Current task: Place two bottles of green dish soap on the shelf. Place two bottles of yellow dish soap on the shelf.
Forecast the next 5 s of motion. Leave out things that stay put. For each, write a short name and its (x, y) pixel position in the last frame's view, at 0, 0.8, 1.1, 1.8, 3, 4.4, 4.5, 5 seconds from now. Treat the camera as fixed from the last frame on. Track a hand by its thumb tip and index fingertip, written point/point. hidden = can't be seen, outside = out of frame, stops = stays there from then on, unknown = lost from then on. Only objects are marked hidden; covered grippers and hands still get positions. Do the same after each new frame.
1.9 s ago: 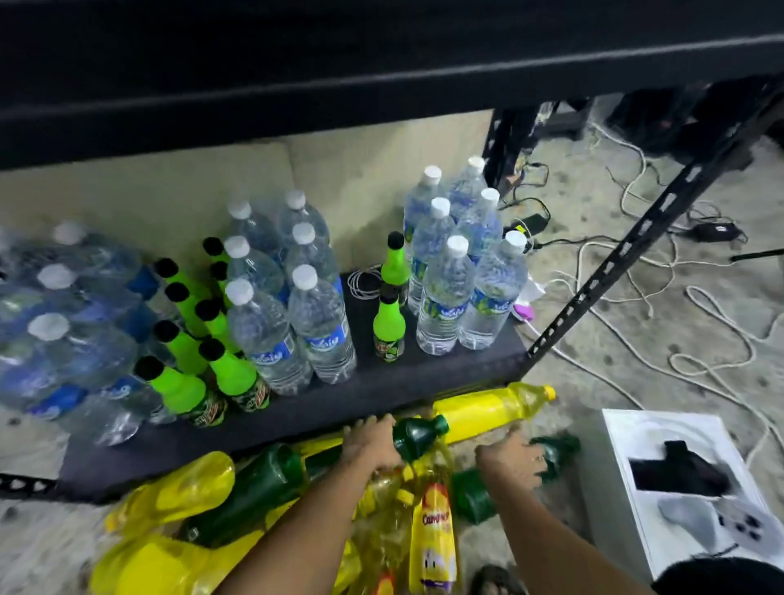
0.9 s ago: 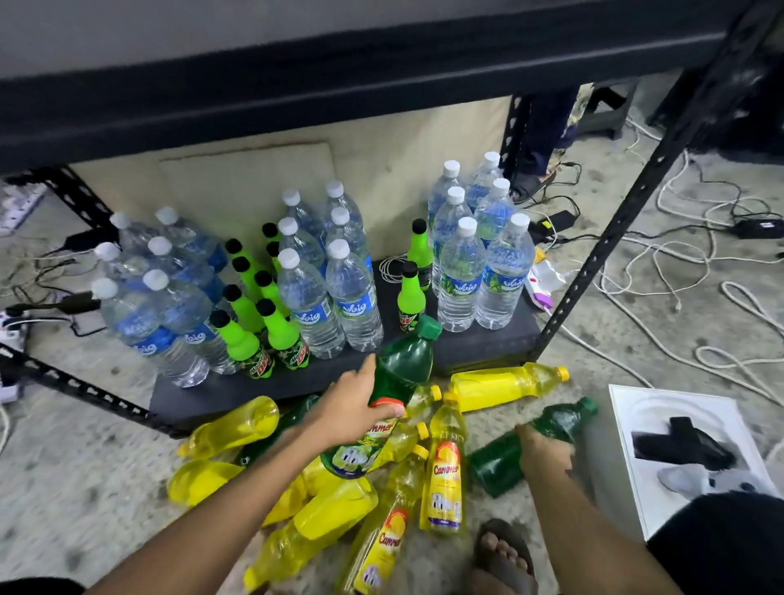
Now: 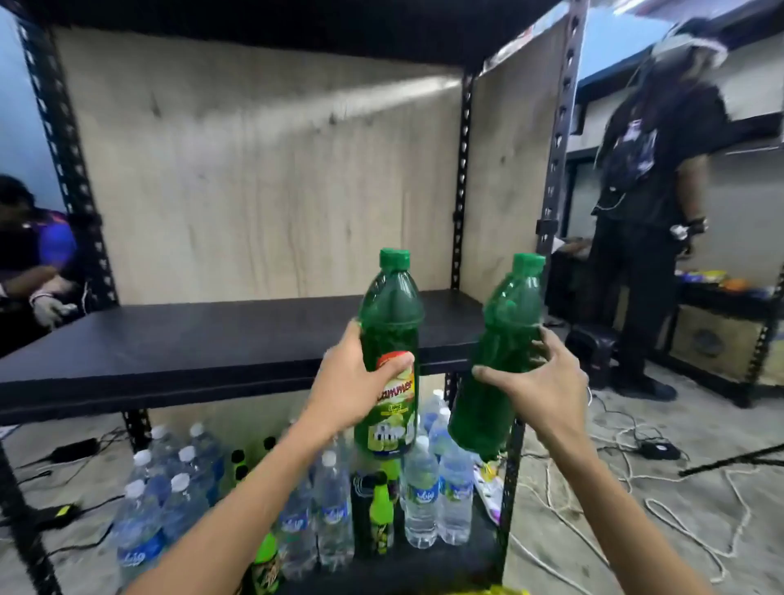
green dish soap bottle: (390, 356) (411, 252) (412, 251) (413, 249) (415, 265) stops
green dish soap bottle: (499, 358) (469, 239) (463, 243) (460, 251) stops
left hand: (412, 354)/(385, 322) (426, 245)/(403, 239) (425, 244)/(403, 235) (428, 267)/(407, 260) outside outside outside outside
right hand: (473, 369)/(513, 331) (447, 245)/(475, 229) (442, 247)/(467, 232) (437, 259)/(460, 251) outside outside outside outside/(433, 568)

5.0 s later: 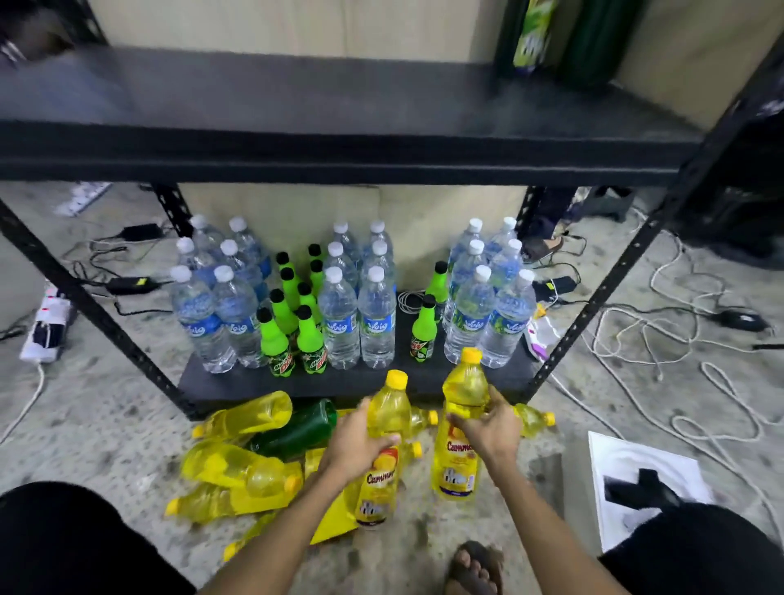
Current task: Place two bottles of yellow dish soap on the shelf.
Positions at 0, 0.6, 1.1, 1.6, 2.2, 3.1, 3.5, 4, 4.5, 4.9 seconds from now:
yellow dish soap bottle: (382, 449) (497, 143) outside outside outside stops
yellow dish soap bottle: (461, 424) (579, 192) outside (635, 9) (628, 18) (587, 39) stops
yellow dish soap bottle: (239, 470) (239, 470) (239, 470) (239, 470) (239, 470) (239, 470) (239, 470) (240, 474) (237, 469) (170, 436)
left hand: (402, 435)/(375, 402) (521, 159)/(468, 49) outside outside outside (249, 248)/(244, 217) (191, 412)/(189, 403) (209, 469)/(239, 438) (221, 484)/(246, 441) (182, 448)/(162, 426)
right hand: (444, 414)/(475, 390) (580, 183)/(653, 103) outside outside outside (358, 295)/(371, 265) (271, 424)/(277, 397) (238, 421)/(241, 388) (240, 425)/(249, 400) (231, 436)/(235, 400)

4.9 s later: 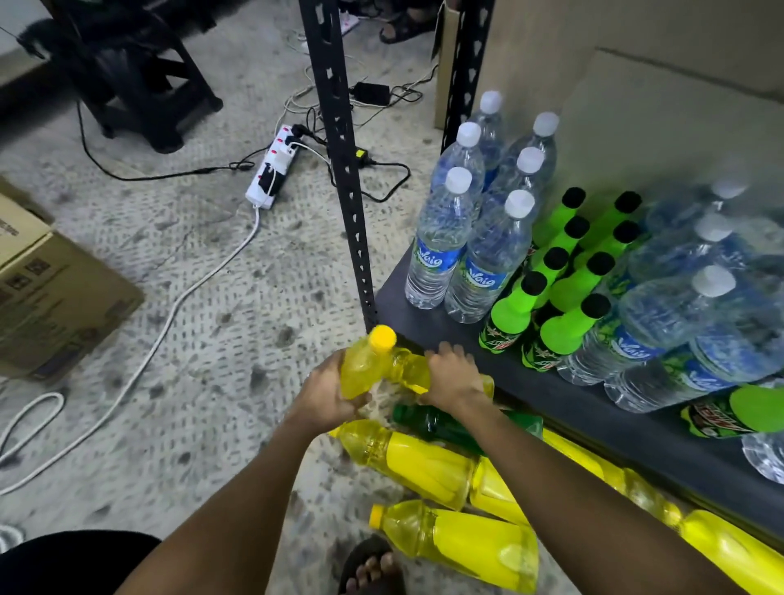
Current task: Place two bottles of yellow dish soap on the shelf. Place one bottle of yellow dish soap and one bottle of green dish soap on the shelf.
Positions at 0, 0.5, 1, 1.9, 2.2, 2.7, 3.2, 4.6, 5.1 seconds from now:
green dish soap bottle: (459, 427) (459, 427) (459, 427) hidden hidden hidden hidden (471, 447) (465, 417)
yellow dish soap bottle: (361, 371) (347, 355) (370, 374) hidden hidden hidden hidden hidden hidden
yellow dish soap bottle: (429, 375) (434, 379) (455, 385) hidden hidden hidden hidden hidden hidden
left hand: (371, 394)/(356, 353) (365, 375)/(340, 349) (403, 391)/(369, 361) unknown
right hand: (418, 402)/(432, 356) (420, 390)/(426, 369) (436, 406)/(466, 387) unknown

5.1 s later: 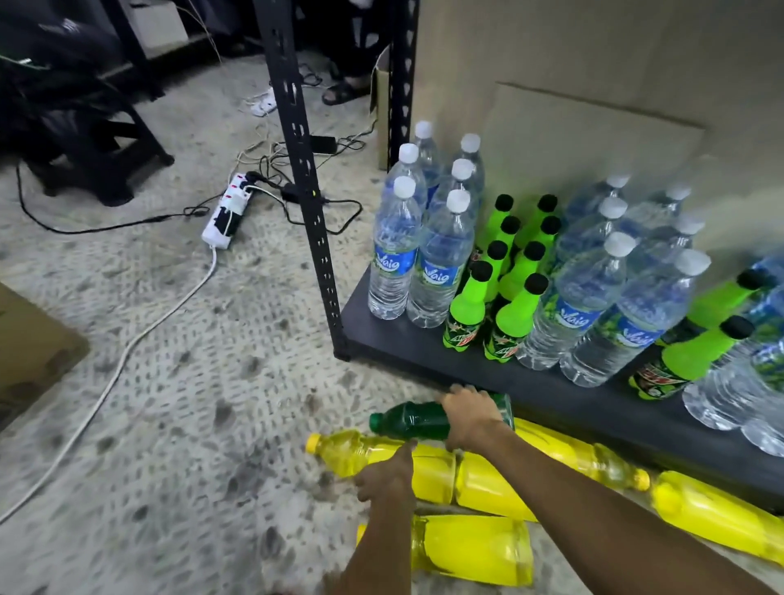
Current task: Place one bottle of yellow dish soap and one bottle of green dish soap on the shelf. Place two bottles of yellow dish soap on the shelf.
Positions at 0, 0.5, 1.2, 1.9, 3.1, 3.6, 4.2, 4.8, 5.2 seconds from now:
green dish soap bottle: (441, 417) (444, 419) (539, 417) hidden hidden hidden hidden hidden hidden
yellow dish soap bottle: (391, 471) (388, 463) (433, 417) hidden outside outside stops
yellow dish soap bottle: (496, 488) (496, 488) (496, 488) (496, 488) (496, 488) (496, 488) (496, 488) (518, 487) (517, 490)
right hand: (447, 447)/(441, 401) (460, 430)/(448, 408) (527, 458)/(549, 406) unknown

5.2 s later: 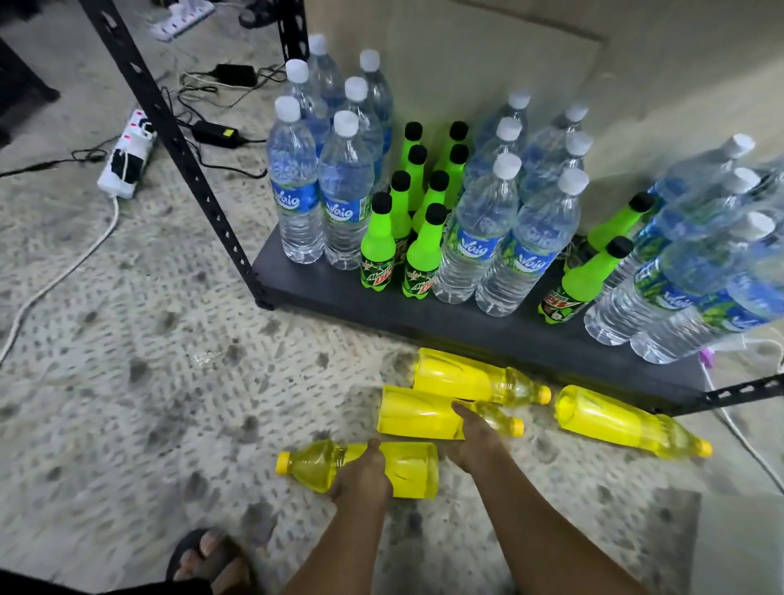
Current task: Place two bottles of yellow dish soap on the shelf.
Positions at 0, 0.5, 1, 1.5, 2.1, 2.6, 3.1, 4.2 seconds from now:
yellow dish soap bottle: (361, 469) (336, 431) (338, 413) (388, 303) outside outside outside outside
yellow dish soap bottle: (445, 416) (447, 416) (474, 432) (582, 337) outside outside outside outside
left hand: (378, 434)/(351, 481) (363, 422)/(303, 429) (367, 420)/(305, 403) (465, 378)/(365, 302) unknown
right hand: (441, 399)/(466, 427) (426, 387)/(433, 415) (458, 422)/(452, 429) (611, 386)/(677, 383) unknown

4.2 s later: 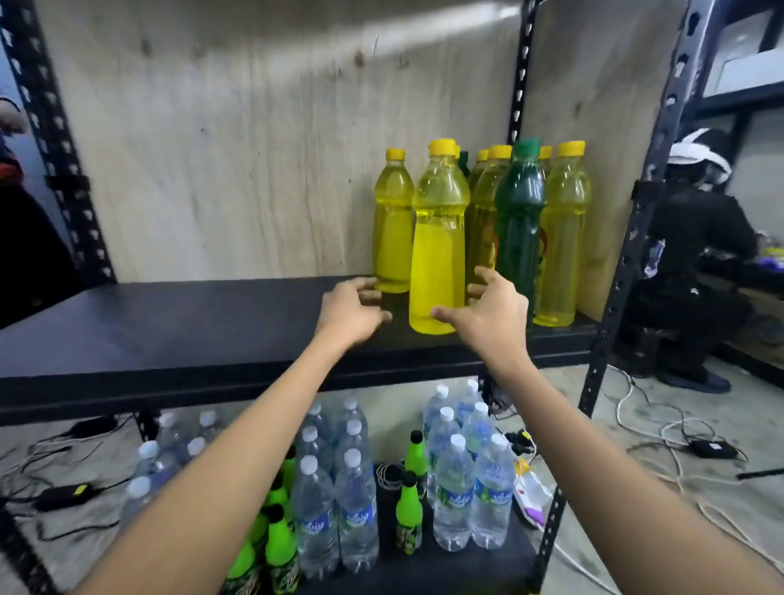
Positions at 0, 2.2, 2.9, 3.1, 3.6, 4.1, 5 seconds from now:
yellow dish soap bottle: hidden outside outside (373, 577) (367, 340) (329, 233) (341, 220)
yellow dish soap bottle: hidden outside outside (499, 552) (513, 333) (405, 238) (382, 249)
left hand: (390, 316)/(378, 284) outside outside (395, 591)/(363, 539) (405, 350)/(351, 300) (360, 231)/(324, 216) (341, 292)/(344, 260)
right hand: (428, 306)/(480, 267) outside outside (473, 584)/(520, 547) (479, 387)/(539, 317) (365, 265)/(431, 204) (349, 234)/(400, 211)

